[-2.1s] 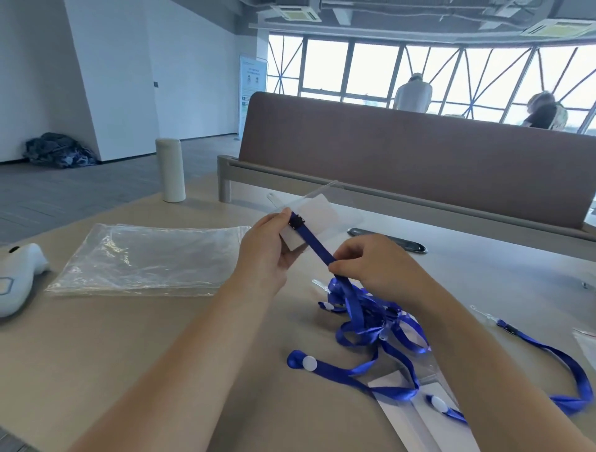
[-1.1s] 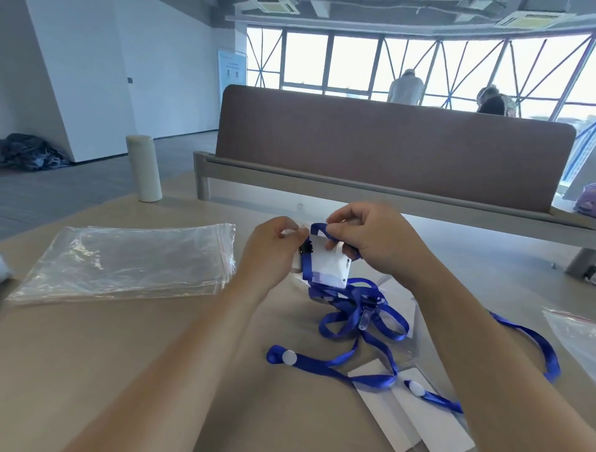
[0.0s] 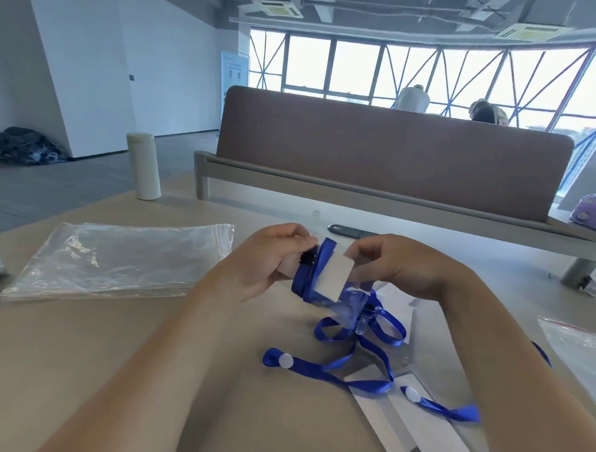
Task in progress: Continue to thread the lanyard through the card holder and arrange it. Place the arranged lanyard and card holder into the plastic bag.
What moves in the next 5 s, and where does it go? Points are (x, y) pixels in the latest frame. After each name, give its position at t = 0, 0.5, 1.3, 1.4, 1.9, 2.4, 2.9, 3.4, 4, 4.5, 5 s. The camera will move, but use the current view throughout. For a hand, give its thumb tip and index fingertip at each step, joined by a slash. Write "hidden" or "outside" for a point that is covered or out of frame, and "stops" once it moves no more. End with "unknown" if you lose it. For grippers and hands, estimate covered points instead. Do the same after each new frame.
clear card holder with white card: (328, 278) (338, 304) (322, 274) (322, 274) (316, 275) (316, 269) (322, 274) (287, 264) (270, 266) (276, 271) (281, 261)
blue lanyard: (312, 268) (322, 288) (307, 262) (307, 263) (302, 268) (307, 263) (308, 265) (279, 258) (262, 259) (270, 264) (275, 259)
clear zip bag: (128, 259) (128, 259) (128, 259) (128, 259) (128, 259) (128, 259) (128, 259) (128, 259) (140, 260) (150, 266) (183, 264)
left hand: (314, 238)/(311, 247) (328, 262)/(326, 268) (310, 235)/(309, 247) (311, 234)/(310, 246) (311, 236)/(306, 249) (312, 235)/(306, 249) (316, 230)/(310, 242) (252, 214)/(262, 231) (213, 257)/(210, 269) (246, 291)/(230, 269) (241, 281)/(232, 279)
right hand: (345, 274)/(340, 269) (341, 255)/(338, 252) (332, 241)/(314, 245) (321, 244)/(314, 248) (307, 253)/(307, 258) (303, 246)/(308, 213) (310, 248)/(316, 241) (279, 245)/(286, 235) (256, 245)/(268, 237) (264, 252)/(275, 241) (268, 247)/(281, 235)

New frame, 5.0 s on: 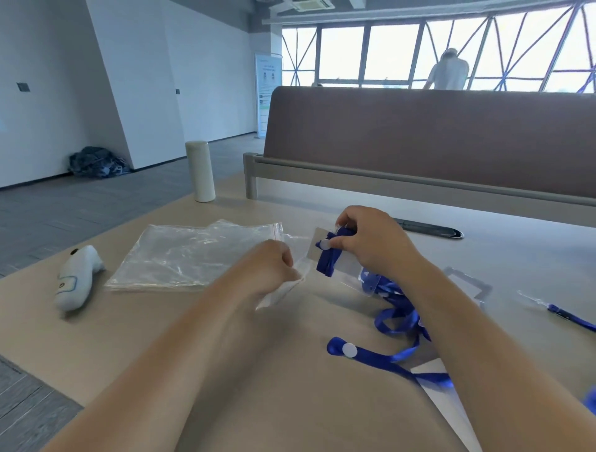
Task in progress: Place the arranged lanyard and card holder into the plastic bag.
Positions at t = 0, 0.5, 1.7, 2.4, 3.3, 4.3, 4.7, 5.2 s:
clear card holder with white card: (337, 253) (378, 238) (345, 263) (341, 260) (329, 272) (319, 271) (318, 287) (317, 286)
blue lanyard: (332, 252) (373, 236) (339, 257) (333, 260) (326, 266) (317, 271) (317, 285) (315, 284)
clear zip bag: (242, 259) (310, 238) (310, 257) (315, 256) (323, 257) (318, 253) (314, 263) (311, 267)
left hand: (298, 274)/(290, 271) (342, 241)/(334, 241) (334, 236)/(340, 244) (333, 230)/(340, 235) (322, 239)/(325, 240) (283, 237)/(272, 229) (277, 236)/(276, 241) (273, 238)/(276, 243)
right hand: (324, 240)/(336, 228) (364, 221)/(379, 212) (345, 241)/(347, 232) (358, 235)/(350, 232) (362, 237)/(349, 222) (383, 219)/(380, 224) (345, 239)/(348, 241) (306, 242)/(306, 245)

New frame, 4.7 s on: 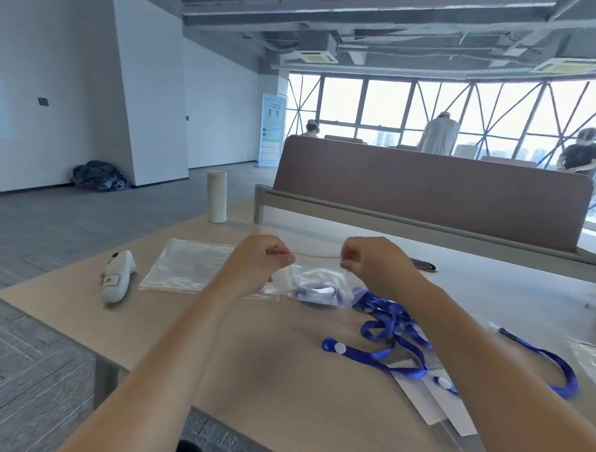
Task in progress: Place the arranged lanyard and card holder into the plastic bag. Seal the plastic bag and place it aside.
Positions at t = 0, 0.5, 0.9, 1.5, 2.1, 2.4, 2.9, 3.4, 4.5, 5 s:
clear card holder with white card: (319, 294) (314, 293) (310, 292) (310, 291) (315, 292) (318, 296) (332, 306) (337, 321) (330, 283) (427, 298)
blue lanyard: (319, 293) (313, 291) (309, 290) (309, 289) (313, 290) (318, 294) (332, 305) (337, 318) (330, 279) (417, 283)
clear zip bag: (315, 279) (309, 281) (307, 284) (307, 283) (311, 285) (312, 286) (321, 293) (320, 294) (321, 241) (384, 217)
left hand: (291, 253)/(289, 257) (288, 255)/(290, 258) (290, 252)/(291, 258) (281, 254)/(284, 262) (304, 264)/(301, 265) (289, 262)/(290, 265) (290, 266)/(288, 269) (264, 259)/(267, 265) (266, 197)/(269, 199) (309, 145)/(312, 149)
right hand: (341, 259)/(344, 261) (312, 259)/(312, 262) (304, 257)/(303, 260) (316, 263)/(315, 267) (317, 261)/(317, 265) (341, 268)/(342, 270) (357, 270)/(361, 277) (376, 265)/(371, 271) (381, 196)/(374, 198) (455, 144)/(447, 146)

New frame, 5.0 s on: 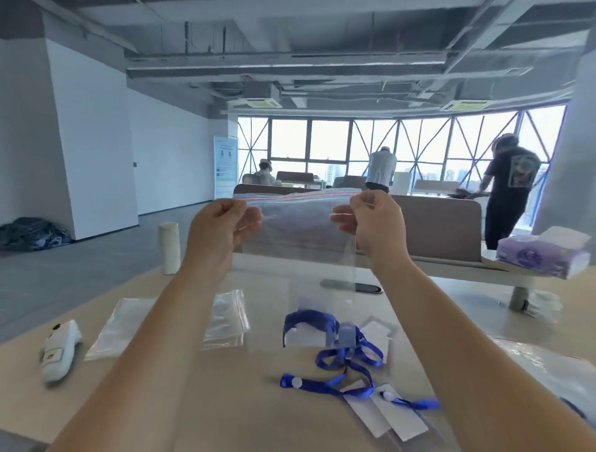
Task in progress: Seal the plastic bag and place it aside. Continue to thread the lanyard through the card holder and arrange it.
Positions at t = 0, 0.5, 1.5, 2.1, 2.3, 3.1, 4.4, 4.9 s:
clear card holder with white card: (315, 332) (542, 429) outside outside outside outside stops
blue lanyard: (310, 322) (527, 411) outside outside outside outside stops
clear zip bag: (300, 268) (481, 320) outside outside (595, 420) outside stops
clear card holder with white card: (374, 340) (374, 340) (374, 340) (374, 340) (374, 340) (374, 340) (386, 319) (385, 310)
left hand: (247, 205)/(249, 209) (390, 220)/(396, 225) (538, 277)/(541, 284) (505, 323)/(510, 334) (499, 338)/(499, 339) (413, 307)/(415, 313) (366, 323)/(372, 326) (366, 312)/(345, 301)
right hand: (360, 196)/(355, 199) (567, 224)/(558, 226) outside outside outside (427, 320)/(427, 319) (394, 317)/(398, 319) (399, 312)/(393, 310)

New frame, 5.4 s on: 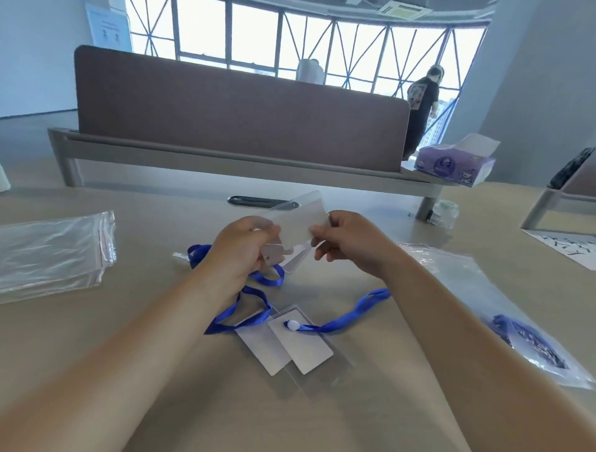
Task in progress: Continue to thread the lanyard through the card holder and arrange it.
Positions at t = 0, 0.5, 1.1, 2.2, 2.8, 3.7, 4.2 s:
clear card holder with white card: (293, 224) (316, 220) (293, 217) (216, 222) (201, 196) (234, 249) (195, 200)
blue lanyard: (361, 308) (361, 303) (372, 310) (269, 261) (259, 261) (277, 236) (202, 215)
left hand: (278, 229)/(277, 226) (308, 218)/(307, 211) (283, 214)/(283, 208) (203, 213)/(214, 214) (169, 195)/(179, 201) (219, 211)/(223, 221) (160, 193)/(169, 193)
right hand: (312, 227)/(312, 233) (357, 252)/(359, 248) (335, 261)/(337, 266) (217, 193)/(218, 204) (204, 218)/(209, 227) (239, 197)/(238, 204) (202, 216)/(201, 224)

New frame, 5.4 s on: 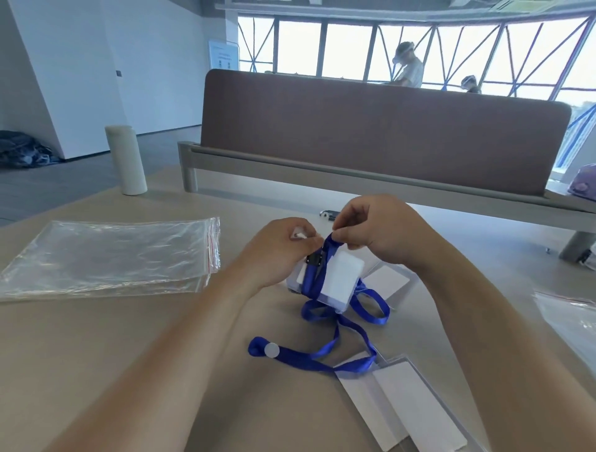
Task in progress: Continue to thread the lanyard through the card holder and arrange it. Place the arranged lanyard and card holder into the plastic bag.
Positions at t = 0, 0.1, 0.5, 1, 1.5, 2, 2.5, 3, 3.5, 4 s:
clear card holder with white card: (331, 278) (329, 270) (315, 257) (315, 257) (316, 262) (320, 269) (259, 256) (265, 261) (279, 268) (297, 251)
blue lanyard: (317, 267) (315, 262) (308, 248) (314, 245) (315, 251) (312, 259) (251, 253) (259, 257) (266, 265) (285, 240)
clear zip bag: (116, 257) (116, 257) (116, 257) (116, 257) (116, 257) (116, 257) (116, 257) (130, 260) (139, 264) (189, 255)
left hand: (320, 233)/(319, 242) (315, 226)/(316, 234) (299, 222)/(306, 231) (303, 216)/(312, 228) (309, 223)/(307, 234) (309, 222)/(295, 239) (197, 221)/(195, 240) (201, 263)/(199, 273) (213, 288)/(199, 291) (248, 262)/(237, 257)
right hand: (331, 230)/(334, 229) (322, 231)/(324, 228) (318, 238)/(306, 233) (307, 241)/(319, 221) (306, 243)/(305, 213) (301, 255)/(308, 231) (238, 251)/(244, 228) (249, 254)/(253, 231) (254, 264)/(260, 239) (274, 235)/(284, 213)

